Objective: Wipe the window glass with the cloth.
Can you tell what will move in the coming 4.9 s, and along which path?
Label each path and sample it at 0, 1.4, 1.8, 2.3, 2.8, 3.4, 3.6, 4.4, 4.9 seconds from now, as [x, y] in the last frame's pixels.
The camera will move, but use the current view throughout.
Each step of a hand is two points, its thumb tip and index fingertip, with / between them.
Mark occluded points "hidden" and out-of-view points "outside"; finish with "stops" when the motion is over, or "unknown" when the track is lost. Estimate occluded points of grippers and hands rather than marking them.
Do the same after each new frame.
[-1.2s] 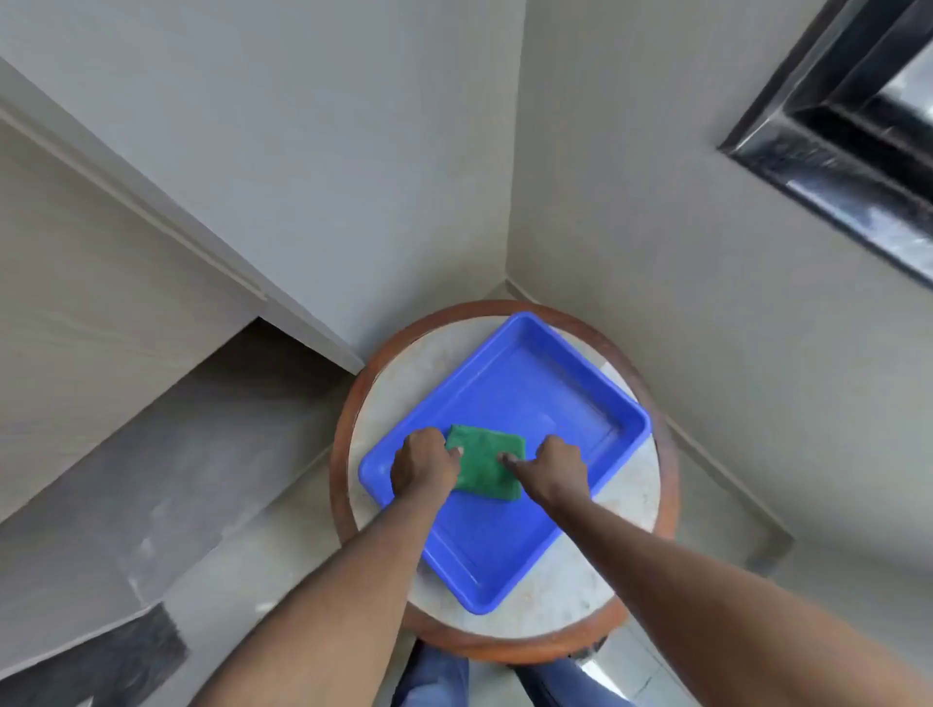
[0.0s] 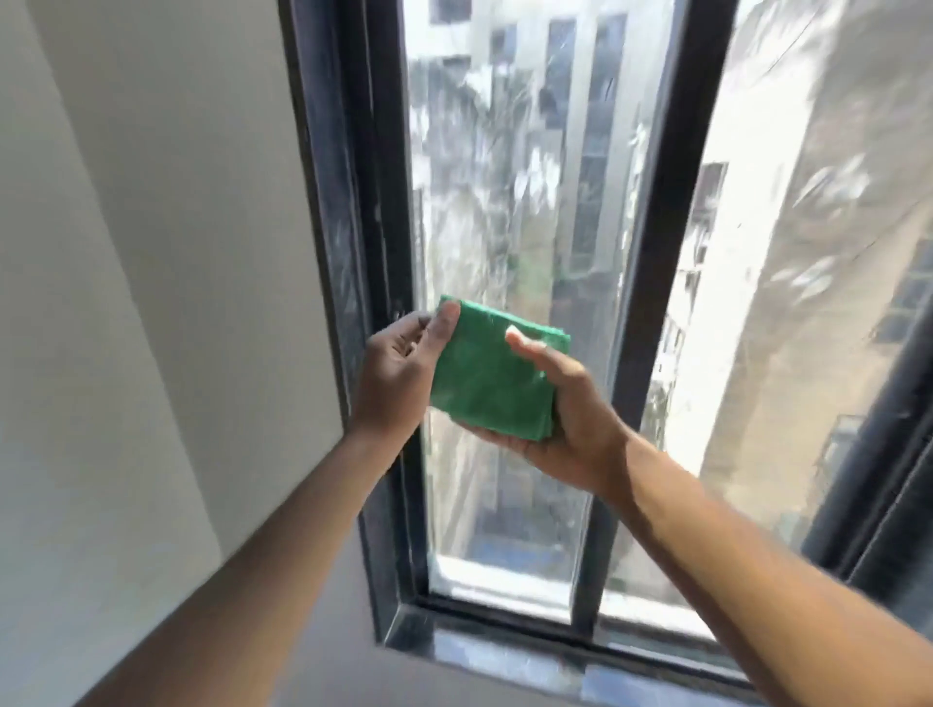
green cloth: [496, 369] [605, 120] [618, 84] [507, 221] [563, 306] [768, 218] [754, 223] [884, 218] [879, 212]
left hand: [448, 304]/[462, 345] [415, 205]/[397, 150] [419, 202]/[396, 143] [412, 198]/[396, 147] [462, 138]/[442, 73] [671, 168]/[693, 90] [669, 170]/[693, 91] stops
right hand: [511, 341]/[481, 340] [566, 187]/[590, 88] [550, 149]/[602, 61] [509, 294]/[482, 239] [565, 328]/[537, 296] [748, 271]/[766, 197] [768, 256]/[757, 194] [836, 251]/[904, 176] [758, 274]/[815, 213]

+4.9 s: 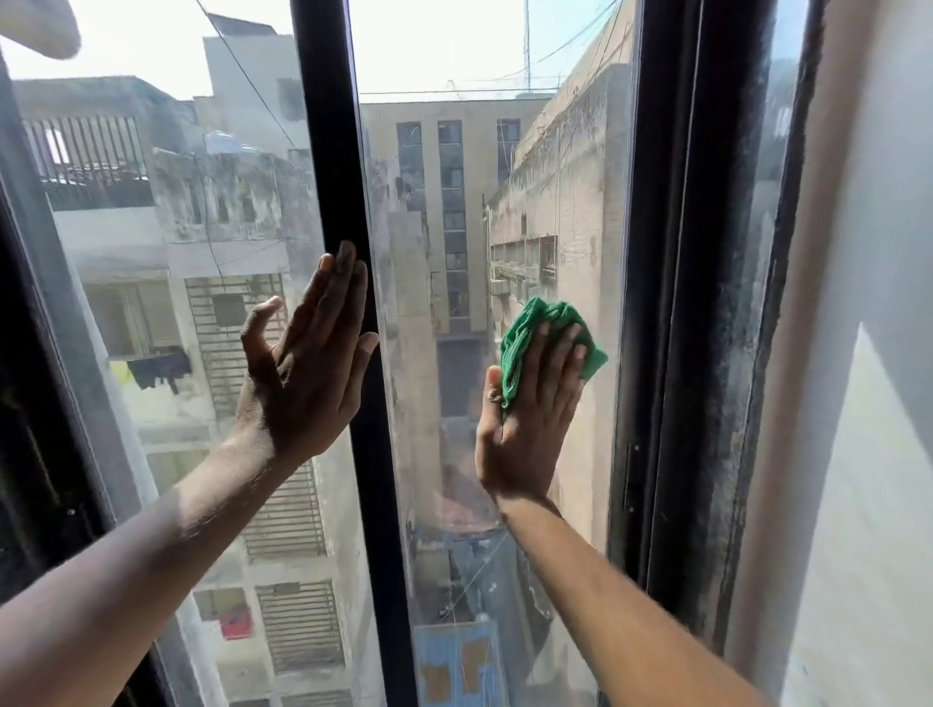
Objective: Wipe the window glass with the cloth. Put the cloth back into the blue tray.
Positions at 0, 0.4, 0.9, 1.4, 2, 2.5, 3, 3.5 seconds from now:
green cloth: [548, 350] [502, 226] [478, 397] [446, 480] [457, 355] [193, 580] outside outside
left hand: [348, 332]/[339, 265] [349, 330]/[343, 266] [348, 332]/[340, 266] [351, 329]/[343, 265] [392, 291]/[396, 317] [82, 528]/[102, 594] outside outside
right hand: [473, 411]/[501, 354] [457, 317]/[474, 251] [461, 437]/[465, 380] [469, 493]/[433, 448] [498, 303]/[445, 312] [207, 515]/[214, 542] outside outside

